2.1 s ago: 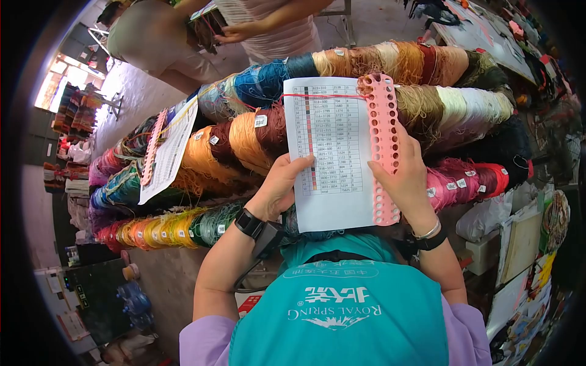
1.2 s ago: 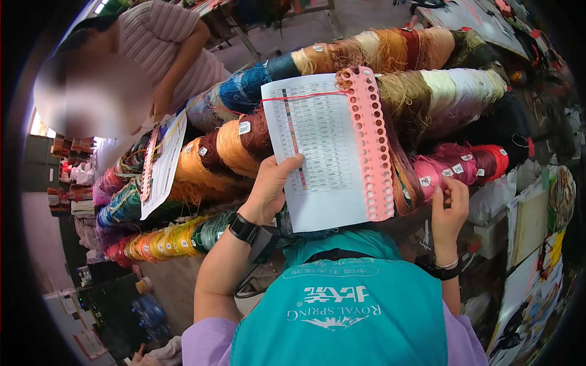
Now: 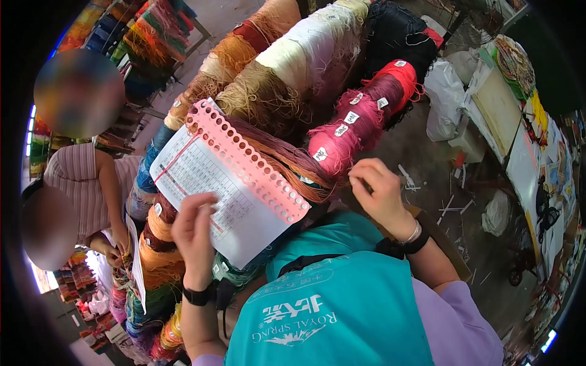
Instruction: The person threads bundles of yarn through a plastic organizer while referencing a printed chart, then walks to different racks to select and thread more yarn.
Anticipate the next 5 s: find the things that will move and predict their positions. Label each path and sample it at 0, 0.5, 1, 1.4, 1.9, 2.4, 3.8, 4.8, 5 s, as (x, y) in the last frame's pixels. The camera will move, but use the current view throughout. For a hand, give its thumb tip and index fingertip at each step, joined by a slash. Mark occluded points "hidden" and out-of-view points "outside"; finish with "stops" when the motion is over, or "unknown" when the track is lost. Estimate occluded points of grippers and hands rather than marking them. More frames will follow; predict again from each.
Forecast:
pink plastic yarn organizer: (247, 160) (247, 160) (247, 160) (247, 160) (247, 160) (247, 160) (247, 160) (234, 161) (236, 160)
pink yarn strand: hidden hidden (374, 118) (380, 118) (398, 131) hidden (206, 161) (203, 135) (202, 135)
left hand: (208, 207)/(212, 198) (322, 170)/(337, 148) (352, 143)/(365, 111) (358, 139)/(369, 103) (361, 140)/(371, 101) (361, 143)/(371, 101) (190, 159)/(202, 157) (197, 141)/(202, 135) (199, 139)/(206, 139)
right hand: (354, 179)/(355, 175) (378, 141)/(381, 138) (379, 118)/(382, 117) (384, 120)/(384, 117) (419, 141)/(417, 144) (563, 204)/(565, 205) (205, 156)/(199, 148) (205, 132)/(207, 133) (204, 135)/(208, 135)

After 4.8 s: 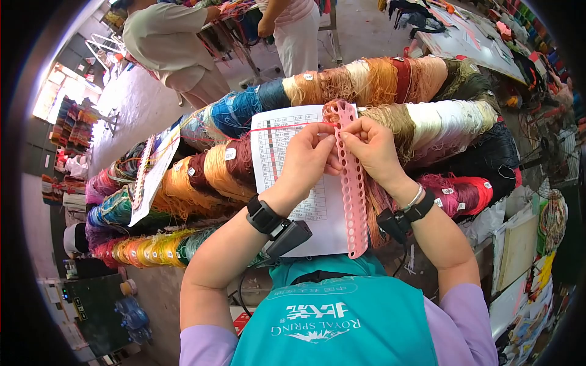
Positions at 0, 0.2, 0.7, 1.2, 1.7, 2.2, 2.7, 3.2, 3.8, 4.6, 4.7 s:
printed color chart sheet: (311, 199) (311, 199) (311, 199) (311, 199) (311, 199) (311, 199) (282, 196) (297, 204) (304, 206) (312, 207) (314, 208)
pink plastic yarn organizer: (352, 178) (352, 178) (349, 179) (348, 179) (348, 181) (347, 183) (347, 176) (382, 157) (381, 157) stops
pink yarn strand: (336, 134) (335, 133) (329, 131) (323, 131) (255, 167) (281, 165) (281, 165) (277, 162) (277, 165) stops
left hand: (334, 136)/(337, 133) (335, 136)/(337, 139) (326, 135)/(335, 144) (310, 126)/(303, 136) (165, 188)/(166, 202) (227, 213)/(228, 203) (278, 194)/(286, 189) (282, 198)/(289, 191) (289, 200)/(292, 189) stops
right hand: (345, 135)/(344, 137) (342, 136)/(343, 138) (331, 131)/(341, 134) (334, 127)/(341, 125) (336, 142)/(339, 124) (334, 154)/(337, 134) (335, 204)/(352, 156) (372, 181)/(394, 137) (374, 178)/(392, 136) (375, 179)/(388, 139) (376, 180)/(387, 139)

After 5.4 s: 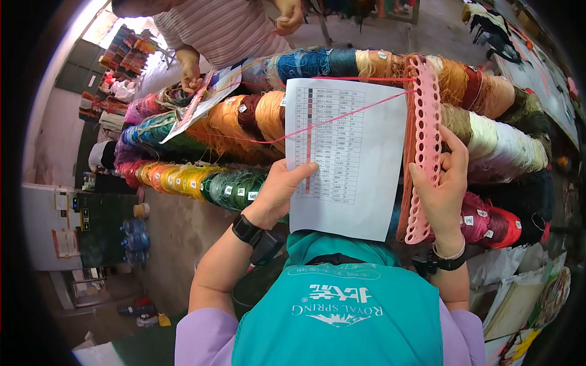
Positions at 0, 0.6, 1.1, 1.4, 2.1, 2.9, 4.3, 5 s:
printed color chart sheet: (344, 158) (293, 140) (262, 133) (263, 136) (207, 184) (140, 179) (125, 158) (122, 155)
pink plastic yarn organizer: (426, 148) (415, 121) (460, 166) (516, 208) (256, 271) (121, 242) (97, 188) (102, 174)
pink yarn strand: (330, 121) (302, 102) (310, 114) (366, 140) hidden hidden hidden hidden
left hand: (315, 165)/(321, 159) (267, 148)/(275, 145) (242, 142)/(253, 140) (242, 146)/(254, 144) (193, 179)/(206, 179) (134, 178)/(142, 176) (120, 161)/(125, 158) (118, 158)/(122, 155)
right hand: (415, 169)/(439, 129) (395, 131)/(422, 101) (476, 136)/(491, 136) (533, 197)/(534, 175) (229, 272)/(263, 282) (103, 243)/(105, 244) (92, 186)/(90, 182) (96, 170)/(93, 162)

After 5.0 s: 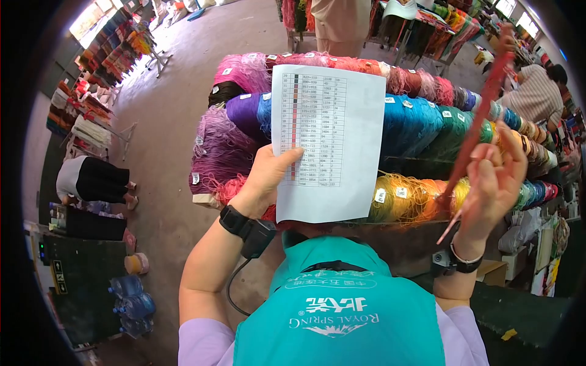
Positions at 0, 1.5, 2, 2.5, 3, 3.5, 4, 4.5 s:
printed color chart sheet: (326, 144) (262, 156) (261, 161) (265, 155) stops
pink plastic yarn organizer: (476, 178) (342, 131) (302, 151) stops
left hand: (302, 150)/(308, 145) (237, 170)/(245, 161) (241, 166)/(249, 157) (216, 172)/(214, 149) (291, 197)/(310, 191) (429, 209)/(446, 201) stops
right hand: (483, 161)/(503, 129) (328, 134)/(340, 118) (292, 162)/(304, 140) (375, 202)/(377, 193) (434, 218)/(435, 216) (440, 217)/(443, 217) (443, 216)/(444, 216) (445, 219)/(442, 220)

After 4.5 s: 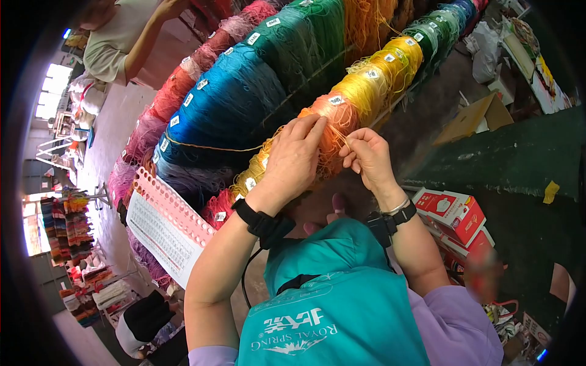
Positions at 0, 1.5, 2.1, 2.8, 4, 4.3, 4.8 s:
orange yarn strand: (340, 136) (340, 135) (346, 134) (412, 165) (237, 281) (201, 277) (160, 217)
left hand: (312, 150)/(323, 119) (343, 141)/(349, 148) (341, 144)/(341, 152) (330, 133)/(319, 106) (220, 299)/(221, 281) (191, 285)/(190, 280) (145, 229)/(153, 224)
right hand: (351, 137)/(348, 140) (352, 144)/(350, 148) (358, 136)/(357, 138) (478, 200)/(478, 199) (230, 295)/(231, 292) (190, 287)/(197, 284) (151, 223)/(155, 222)

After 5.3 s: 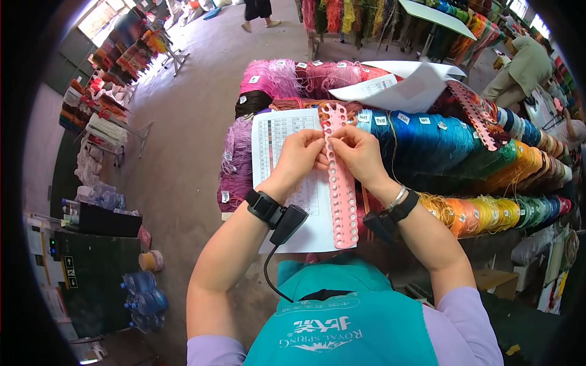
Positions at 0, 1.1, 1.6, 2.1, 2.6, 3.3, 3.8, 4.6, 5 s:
pink plastic yarn organizer: (340, 176) (340, 177) (340, 178) (338, 180) (339, 178) (340, 179) (343, 177) (358, 185) (359, 192)
orange yarn strand: (327, 139) (328, 135) (286, 135) (267, 140) (276, 136) (276, 136) (276, 136) (284, 134) (285, 138)
left hand: (323, 138)/(330, 139) (331, 146)/(333, 144) (234, 121)/(226, 138) (178, 170)/(184, 163) (258, 196)/(252, 174) (268, 195)/(268, 190) (278, 194)/(282, 182) (284, 206)/(289, 190) (285, 211)/(289, 194)
right hand: (333, 140)/(333, 141) (324, 132)/(332, 133) (325, 139)/(335, 133) (331, 159)/(338, 139) (326, 192)/(349, 151) (334, 185)/(356, 141) (331, 196)/(352, 152) (341, 208)/(364, 164) (341, 216)/(365, 173)

